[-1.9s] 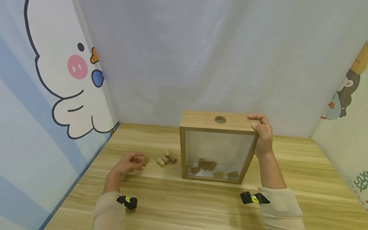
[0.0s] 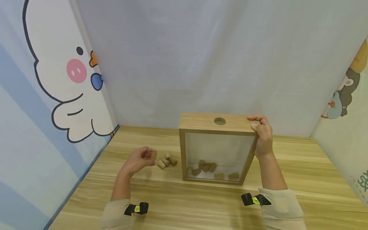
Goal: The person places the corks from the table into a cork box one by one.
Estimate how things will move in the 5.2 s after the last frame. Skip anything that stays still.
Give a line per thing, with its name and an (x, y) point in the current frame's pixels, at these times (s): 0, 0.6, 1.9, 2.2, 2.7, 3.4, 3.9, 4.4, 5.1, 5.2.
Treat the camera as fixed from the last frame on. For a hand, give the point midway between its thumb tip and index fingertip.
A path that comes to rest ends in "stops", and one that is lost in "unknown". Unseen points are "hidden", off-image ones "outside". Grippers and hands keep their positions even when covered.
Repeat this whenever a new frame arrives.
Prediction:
brown cork: (154, 155) (162, 149) (172, 123) (179, 117) (200, 111) (221, 115) (223, 156) (230, 168) stops
left hand: (156, 154) (164, 148) (174, 124) (181, 118) (200, 112) (221, 116) (220, 117) (213, 136) (197, 152) (195, 153)

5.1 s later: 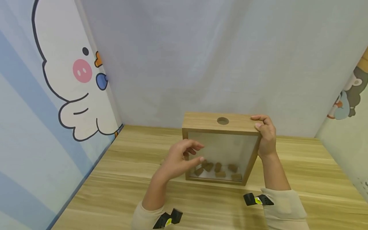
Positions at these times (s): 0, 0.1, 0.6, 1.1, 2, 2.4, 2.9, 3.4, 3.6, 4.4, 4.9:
pale tan cork: (164, 164) (164, 164) (164, 164) (164, 164) (164, 164) (165, 163) (164, 160) (165, 158) (167, 157) (169, 142) (171, 131)
left hand: (200, 151) (198, 153) (187, 158) (179, 159) (167, 157) (165, 158) (164, 159) (165, 156) (166, 154) (170, 141) (172, 129)

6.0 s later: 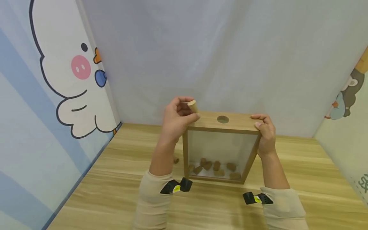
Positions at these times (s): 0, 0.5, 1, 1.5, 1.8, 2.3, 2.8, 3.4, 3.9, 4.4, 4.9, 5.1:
pale tan cork: (193, 107) (219, 109) (223, 115) (212, 161) stops
left hand: (194, 109) (217, 110) (219, 117) (217, 127) (205, 140) (190, 150) (179, 153) (172, 156) (168, 154) stops

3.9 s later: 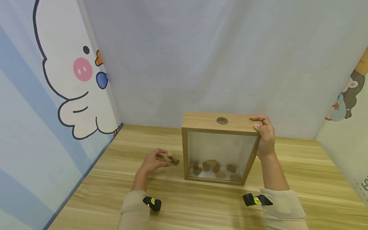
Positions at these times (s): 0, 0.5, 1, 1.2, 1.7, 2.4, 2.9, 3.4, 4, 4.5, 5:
tan cork: (167, 159) (167, 160) (167, 159) (167, 157) (170, 149) (173, 136) (175, 124) (188, 115) (210, 105) (220, 114) hidden
left hand: (168, 155) (167, 158) (166, 157) (167, 156) (169, 148) (173, 135) (176, 124) (189, 115) (209, 107) (219, 117) (219, 116)

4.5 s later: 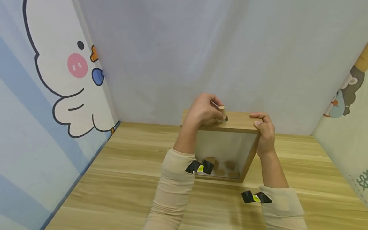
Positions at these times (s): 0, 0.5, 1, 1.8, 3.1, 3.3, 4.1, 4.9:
left hand: (219, 114) (219, 113) (206, 126) (188, 148) (170, 152) (169, 151) (167, 148) (167, 149)

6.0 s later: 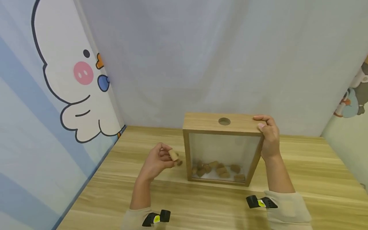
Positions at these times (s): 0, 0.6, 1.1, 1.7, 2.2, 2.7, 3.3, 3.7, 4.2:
pale tan cork: (174, 155) (175, 146) (186, 135) (206, 119) (220, 111) (223, 114) hidden hidden hidden
left hand: (172, 154) (175, 146) (185, 134) (205, 119) (219, 113) (220, 115) (222, 120) (220, 123) (206, 138)

